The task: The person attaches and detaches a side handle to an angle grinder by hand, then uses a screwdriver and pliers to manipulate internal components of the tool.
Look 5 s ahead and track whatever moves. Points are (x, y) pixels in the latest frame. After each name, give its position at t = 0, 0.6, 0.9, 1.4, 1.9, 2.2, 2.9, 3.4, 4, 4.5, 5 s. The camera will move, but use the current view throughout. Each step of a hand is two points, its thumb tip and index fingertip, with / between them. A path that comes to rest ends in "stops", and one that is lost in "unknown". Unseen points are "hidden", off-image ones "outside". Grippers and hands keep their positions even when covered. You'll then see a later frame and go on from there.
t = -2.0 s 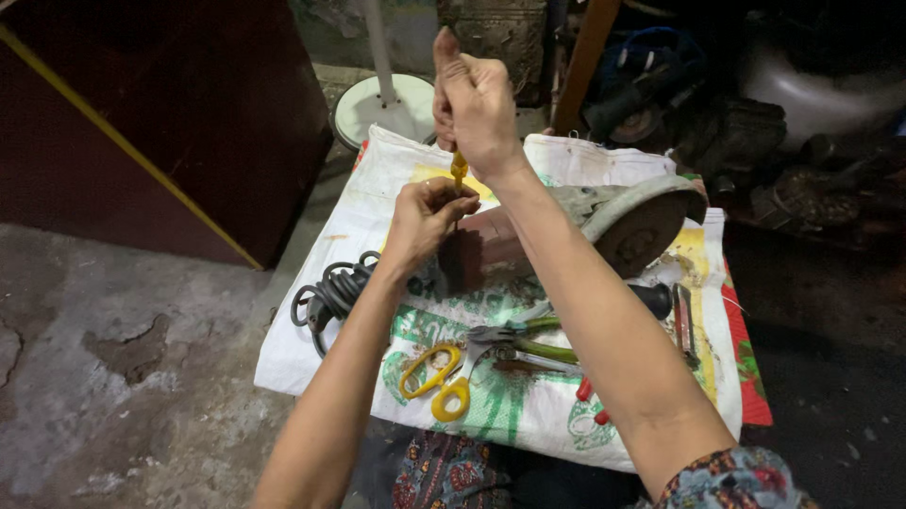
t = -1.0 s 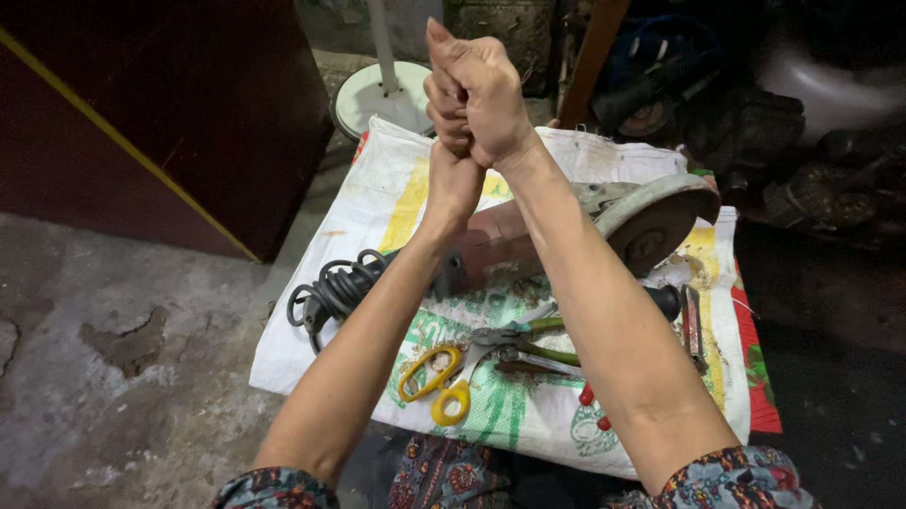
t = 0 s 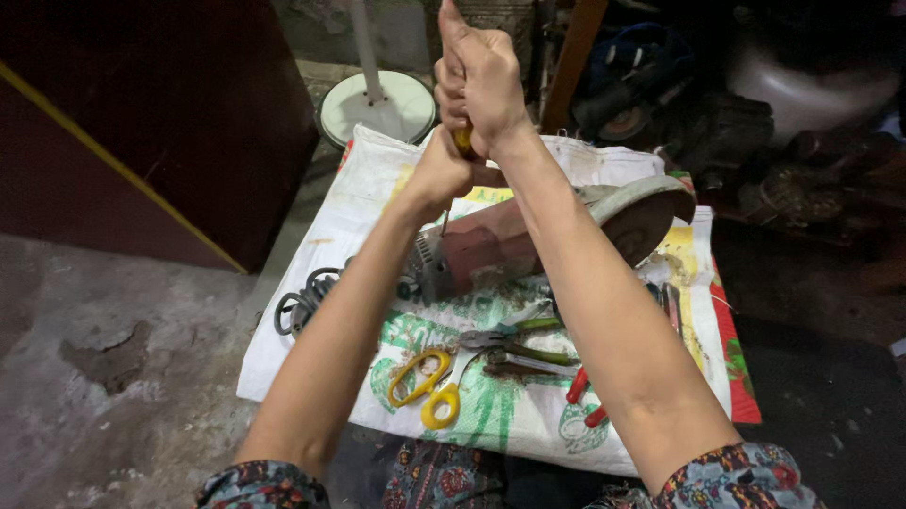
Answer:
yellow-handled screwdriver: (462, 151) (448, 160) (459, 171) (477, 167) (478, 176) (482, 179) (454, 171) (460, 200) (464, 203) (475, 184) (470, 186)
left hand: (503, 180)/(496, 160) (488, 141)/(482, 136) (499, 181)/(482, 162) (512, 154)/(495, 107) (501, 181)/(497, 165) (490, 156)/(482, 140) (487, 153)/(487, 144) (479, 181)/(483, 174) (496, 188)/(489, 168) (474, 173)/(463, 148) (489, 189)/(480, 201)
right hand: (454, 4)/(475, 78) (436, 37)/(442, 97) (432, 49)/(462, 110) (489, 50)/(493, 100) (475, 51)/(494, 114) (504, 67)/(496, 115) (450, 53)/(452, 111) (422, 128)/(460, 160) (436, 103)/(456, 155) (480, 99)/(484, 135) (463, 76)/(473, 136)

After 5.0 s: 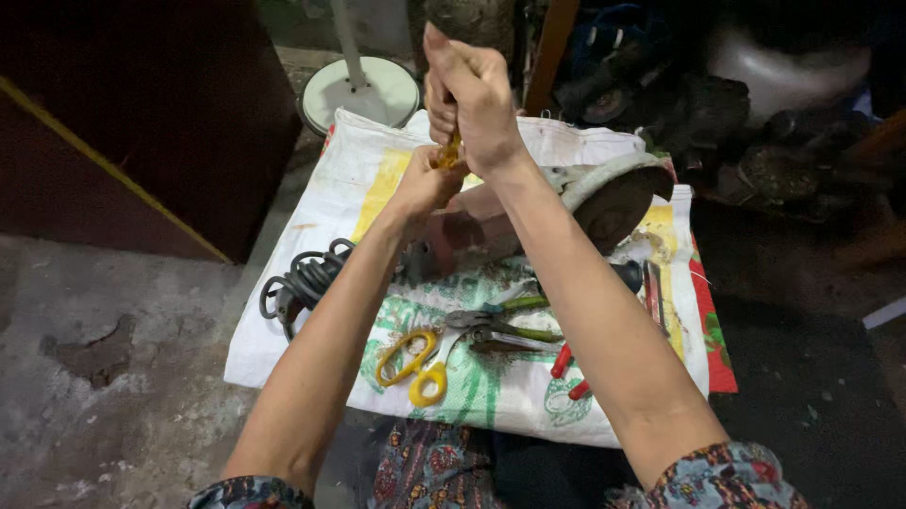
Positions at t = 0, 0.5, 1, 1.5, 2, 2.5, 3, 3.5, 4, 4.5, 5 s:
red and grey angle grinder with coiled cord: (481, 226) (489, 216) (495, 221) (499, 225) (501, 234) (497, 219) (491, 215) (482, 223) (476, 235) (497, 225) (497, 225)
yellow-handled screwdriver: (449, 156) (512, 145) (510, 161) (540, 161) (584, 150) (461, 303) (479, 282) stops
black side handle: (621, 277) (621, 277) (621, 277) (621, 277) (621, 277) (621, 277) (607, 276) (540, 232) (521, 140) (577, 110) (574, 99)
left hand: (471, 165)/(463, 177) (462, 267)/(440, 207) (472, 271)/(447, 208) (477, 279)/(454, 210) (475, 291)/(455, 206) (467, 250)/(448, 214) (469, 264)/(443, 214) (482, 195)/(462, 173) (531, 185)/(533, 153) (556, 145)/(559, 117) (546, 141)/(551, 123)
right hand: (439, 43)/(452, 106) (518, 44)/(537, 92) (499, 61)/(521, 108) (529, 59)/(544, 107) (680, 30)/(607, 96) (422, 331)/(456, 308) (519, 283)/(534, 267) (551, 258)/(569, 237) (547, 103)/(559, 66) (574, 62)/(581, 33) (577, 50)/(587, 21)

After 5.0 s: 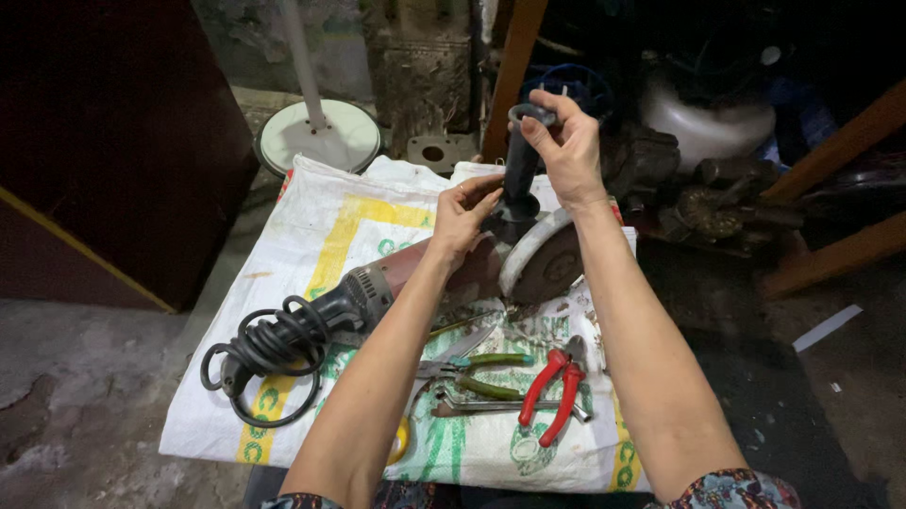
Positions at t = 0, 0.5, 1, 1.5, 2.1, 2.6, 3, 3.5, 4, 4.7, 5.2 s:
left hand: (500, 194)/(503, 178) (501, 199)/(505, 181) (501, 207)/(503, 185) (513, 206)/(513, 184) (515, 201)/(514, 183) (531, 202)/(517, 178) (531, 199)/(517, 168) (527, 197)/(513, 170) (528, 196)/(514, 172) (528, 202)/(509, 179) (488, 294)/(445, 217)
right hand: (522, 117)/(530, 92) (523, 120)/(527, 97) (517, 118)/(531, 95) (516, 140)/(528, 107) (503, 137)/(530, 109) (486, 126)/(533, 122) (489, 126)/(537, 119) (481, 134)/(528, 120) (505, 140)/(508, 105) (504, 156)/(509, 126) (505, 170)/(515, 132)

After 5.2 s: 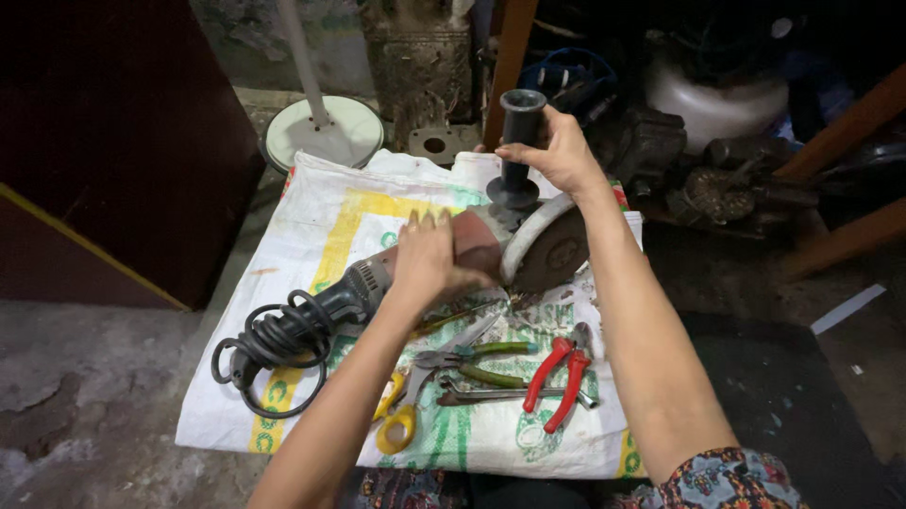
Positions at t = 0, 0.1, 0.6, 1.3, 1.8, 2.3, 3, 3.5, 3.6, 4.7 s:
red and grey angle grinder with coiled cord: (459, 250) (459, 250) (459, 250) (444, 253) (432, 278) (426, 291) (412, 287) stops
black side handle: (518, 148) (519, 148) (520, 147) (515, 147) (502, 163) (510, 189) stops
left hand: (490, 281)/(444, 205) (484, 309)/(439, 211) (543, 256)/(509, 201) (543, 239)/(533, 214) (518, 270)/(509, 237) (500, 264)/(478, 245) (530, 207)/(521, 193) (540, 193)/(512, 161) (537, 195)/(519, 173) (532, 170)/(504, 168)
right hand: (502, 155)/(512, 116) (497, 156)/(512, 118) (498, 166)/(517, 130) (494, 164)/(515, 134) (479, 178)/(500, 153) (485, 210)/(509, 170) (486, 144)/(482, 137) (477, 117)/(491, 135) (480, 115)/(494, 136) (494, 92)/(500, 117)

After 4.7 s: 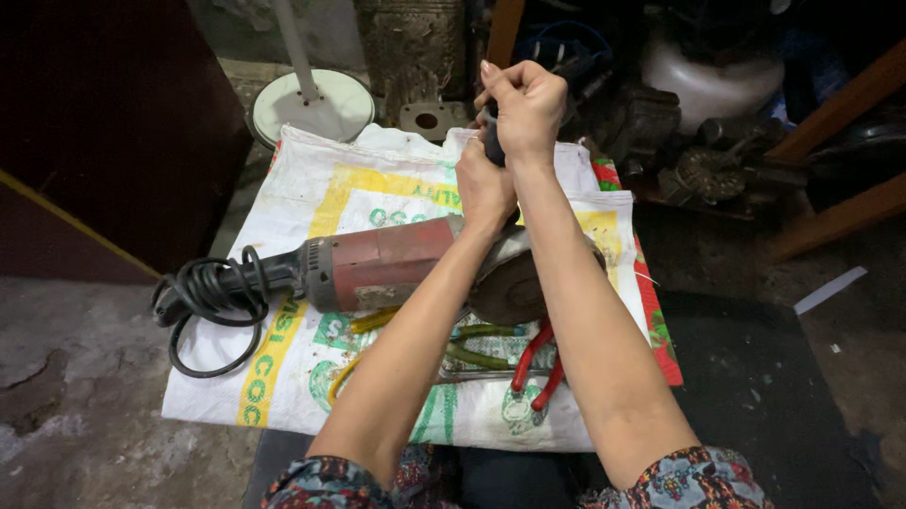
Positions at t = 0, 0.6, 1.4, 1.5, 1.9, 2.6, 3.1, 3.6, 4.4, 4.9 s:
left hand: (524, 145)/(496, 142) (533, 176)/(520, 146) (531, 184)/(511, 171) (530, 187)/(514, 167) (528, 182)/(515, 167) (527, 185)/(518, 169) (532, 164)/(503, 146) (527, 179)/(514, 163) (534, 163)/(494, 132) (526, 189)/(514, 157)
right hand: (486, 61)/(491, 88) (484, 71)/(489, 88) (510, 49)/(482, 88) (493, 57)/(475, 91) (484, 62)/(488, 84) (484, 72)/(475, 82) (498, 61)/(500, 75) (496, 65)/(489, 73) (511, 66)/(512, 91) (492, 66)/(479, 93)

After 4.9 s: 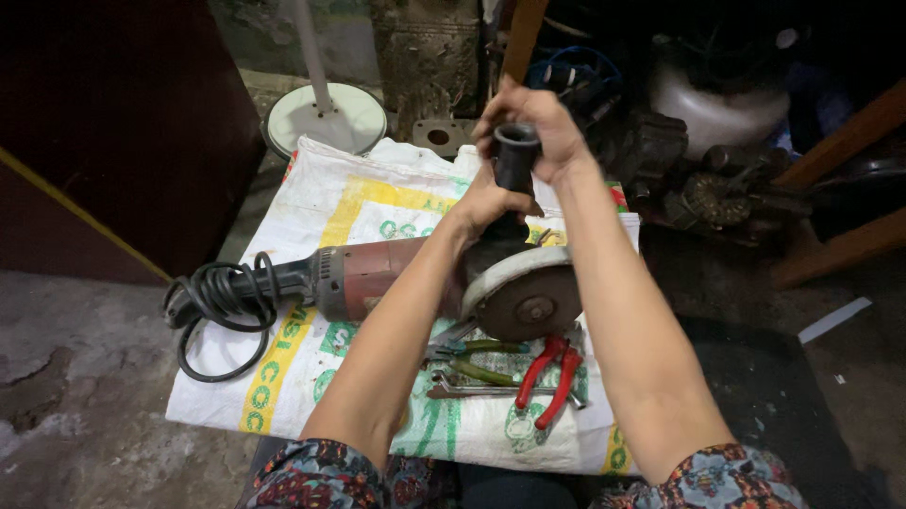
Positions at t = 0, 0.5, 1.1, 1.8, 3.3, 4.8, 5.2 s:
left hand: (536, 208)/(524, 175) (538, 181)/(506, 154) (536, 205)/(522, 191) (538, 177)/(505, 156) (522, 174)/(514, 171) (523, 218)/(523, 201) (529, 209)/(522, 166)
right hand: (507, 89)/(494, 114) (511, 86)/(511, 114) (513, 75)/(494, 106) (505, 85)/(507, 105) (514, 92)/(517, 118) (513, 89)/(494, 121) (501, 98)/(498, 126)

